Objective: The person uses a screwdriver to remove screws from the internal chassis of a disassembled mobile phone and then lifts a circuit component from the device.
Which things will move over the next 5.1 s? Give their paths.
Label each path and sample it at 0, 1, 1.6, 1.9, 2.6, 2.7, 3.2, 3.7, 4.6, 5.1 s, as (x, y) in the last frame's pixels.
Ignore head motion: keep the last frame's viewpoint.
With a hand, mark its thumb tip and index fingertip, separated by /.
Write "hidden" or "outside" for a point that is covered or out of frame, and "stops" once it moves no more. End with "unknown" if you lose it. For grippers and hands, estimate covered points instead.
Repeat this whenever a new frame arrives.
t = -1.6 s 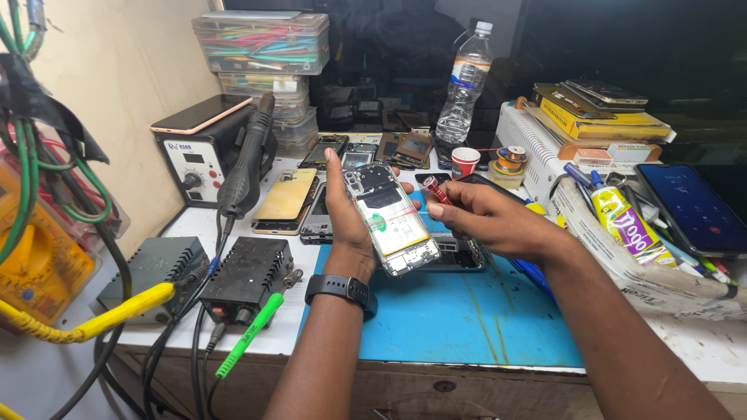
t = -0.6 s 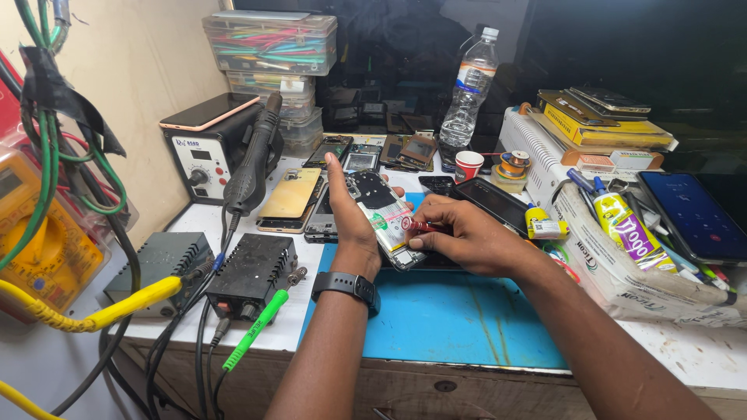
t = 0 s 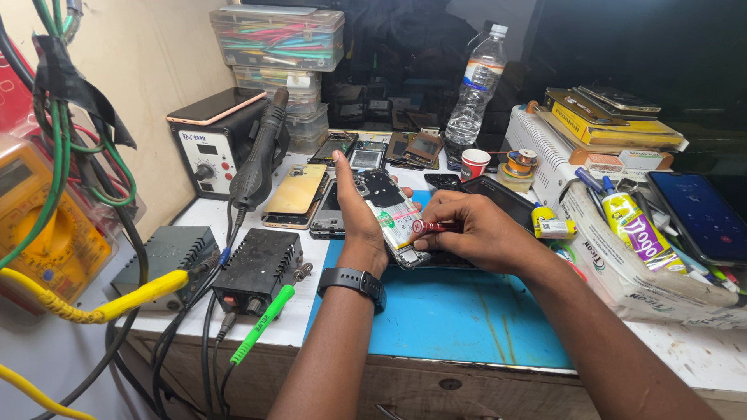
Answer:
red precision screwdriver: (430, 228) (451, 185) (449, 188) (449, 188) (436, 196) (440, 196) (433, 196) (431, 198) (431, 196) (436, 192)
left hand: (331, 156)/(388, 172) (324, 162)/(384, 173) (326, 160)/(387, 173) (328, 161)/(388, 175) (336, 173)/(390, 176) stops
right hand: (420, 249)/(423, 241) (443, 186)/(476, 150) (439, 190)/(469, 154) (439, 191)/(468, 155) (440, 189)/(460, 160) (432, 194)/(461, 159) (438, 195)/(456, 166) (430, 207)/(453, 172) (432, 206)/(453, 171) (427, 205)/(454, 163)

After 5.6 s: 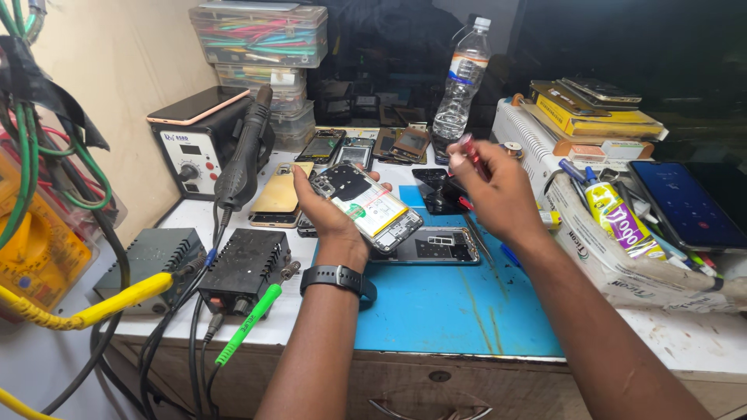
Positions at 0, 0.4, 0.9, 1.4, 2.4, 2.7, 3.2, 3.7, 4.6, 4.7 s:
red precision screwdriver: (461, 157) (462, 217) (449, 212) (446, 213) (444, 197) (446, 187) (435, 201) (433, 198) (409, 222) (408, 224)
left hand: (289, 169)/(356, 166) (297, 167)/(358, 167) (301, 165)/(359, 165) (300, 165)/(360, 164) (302, 166)/(360, 165) (302, 166)/(360, 166) (303, 160)/(367, 157) (303, 161)/(362, 159) (308, 159)/(358, 169) (308, 160)/(356, 169)
right hand: (454, 162)/(451, 150) (447, 236)/(453, 215) (435, 233)/(443, 217) (431, 235)/(441, 222) (430, 211)/(437, 213) (427, 200)/(435, 203) (419, 221)/(421, 215) (416, 219)/(420, 214) (396, 242)/(394, 238) (396, 243)/(393, 239)

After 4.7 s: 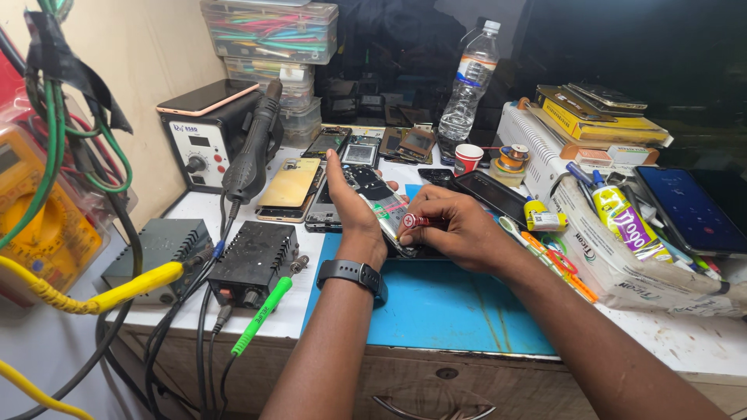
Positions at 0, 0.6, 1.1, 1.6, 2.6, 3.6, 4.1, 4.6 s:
red precision screwdriver: (420, 222) (425, 227) (457, 174) (441, 187) (440, 189) (439, 190) (428, 194) (430, 197)
right hand: (408, 240)/(405, 235) (411, 244)/(399, 234) (460, 161)/(450, 156) (433, 185)/(465, 152) (431, 188)/(462, 157) (430, 191)/(462, 158) (437, 186)/(455, 160) (437, 187)/(459, 163)

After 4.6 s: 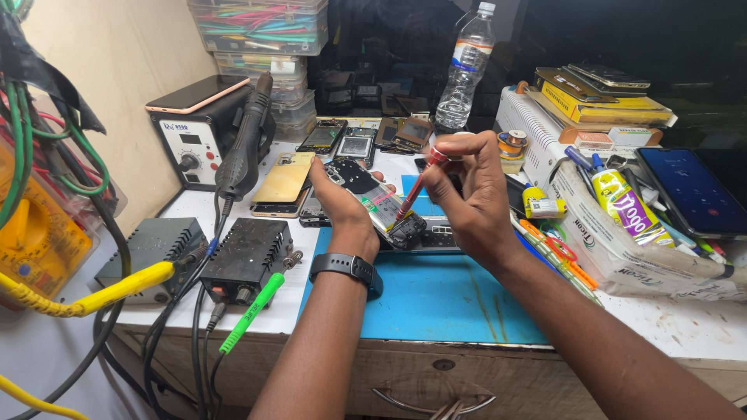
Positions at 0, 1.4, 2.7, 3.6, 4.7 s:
opened phone with exposed battery: (376, 203) (373, 192) (375, 181) (336, 180) (338, 183)
red precision screwdriver: (417, 188) (481, 134) (450, 198) (456, 206) (463, 186)
dark phone back cover: (430, 238) (430, 238) (430, 238) (430, 238) (423, 219)
left hand: (312, 162)/(359, 164) (304, 152)/(365, 140) (304, 130)/(398, 125) (256, 169)/(331, 134) (260, 170)/(333, 136)
right hand: (424, 177)/(445, 151) (466, 137)/(458, 122) (422, 215)/(418, 215) (443, 219)/(449, 204) (445, 194)/(452, 191)

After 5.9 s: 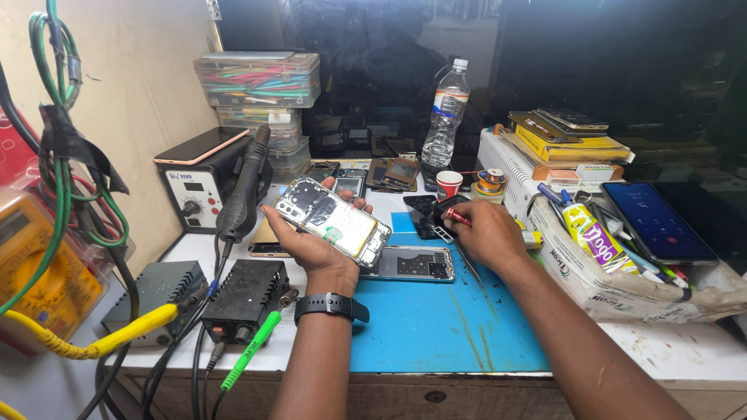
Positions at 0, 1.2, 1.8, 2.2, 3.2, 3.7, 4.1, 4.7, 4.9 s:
red precision screwdriver: (460, 218) (439, 223) (444, 223) (454, 212) (451, 207) (455, 209) (468, 192) (423, 227) (405, 232)
dark phone back cover: (406, 264) (402, 238) (404, 233) (410, 235) (411, 267) stops
left hand: (262, 212)/(329, 179) (262, 213)/(326, 179) (261, 212)/(328, 177) (262, 213)/(326, 177) (266, 207)/(336, 177) (265, 208)/(336, 177) (267, 209)/(336, 177) (268, 207)/(339, 179) (271, 211)/(343, 188)
right hand: (446, 225)/(449, 218) (425, 233)/(420, 219) (424, 228)/(424, 218) (432, 216)/(433, 209) (433, 204)/(430, 214) (455, 181)/(454, 216) (448, 187)/(461, 204) (431, 233)/(426, 222) (426, 240)/(406, 232)

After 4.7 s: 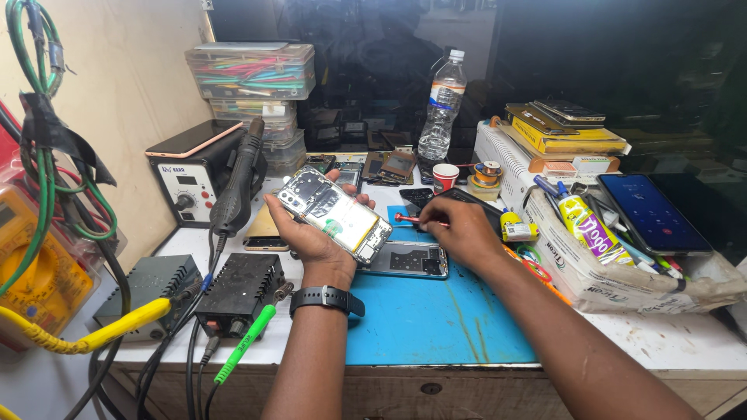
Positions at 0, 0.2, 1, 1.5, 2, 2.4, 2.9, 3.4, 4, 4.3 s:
opened phone with exposed battery: (334, 216) (336, 220) (362, 222) (357, 215) (386, 179) (382, 181) (381, 187) (366, 219) (385, 229) (383, 228)
red precision screwdriver: (419, 220) (401, 226) (409, 231) (416, 235) (416, 235) hidden hidden hidden hidden hidden
left hand: (262, 201)/(334, 172) (265, 205)/(338, 182) (301, 181)/(374, 185) (290, 191)/(349, 199) (328, 172)/(352, 171) (362, 181)/(357, 169) (367, 188)/(357, 177) (343, 174)/(370, 190) (384, 198)/(408, 204) (381, 203)/(404, 209)
right hand: (428, 227)/(423, 216) (423, 234)/(402, 226) (400, 225)/(402, 210) (390, 244)/(391, 217) (426, 197)/(416, 195) (417, 205)/(411, 197) (412, 215)/(403, 205) (384, 255)/(380, 227) (398, 233)/(395, 220) (398, 235)/(399, 225)

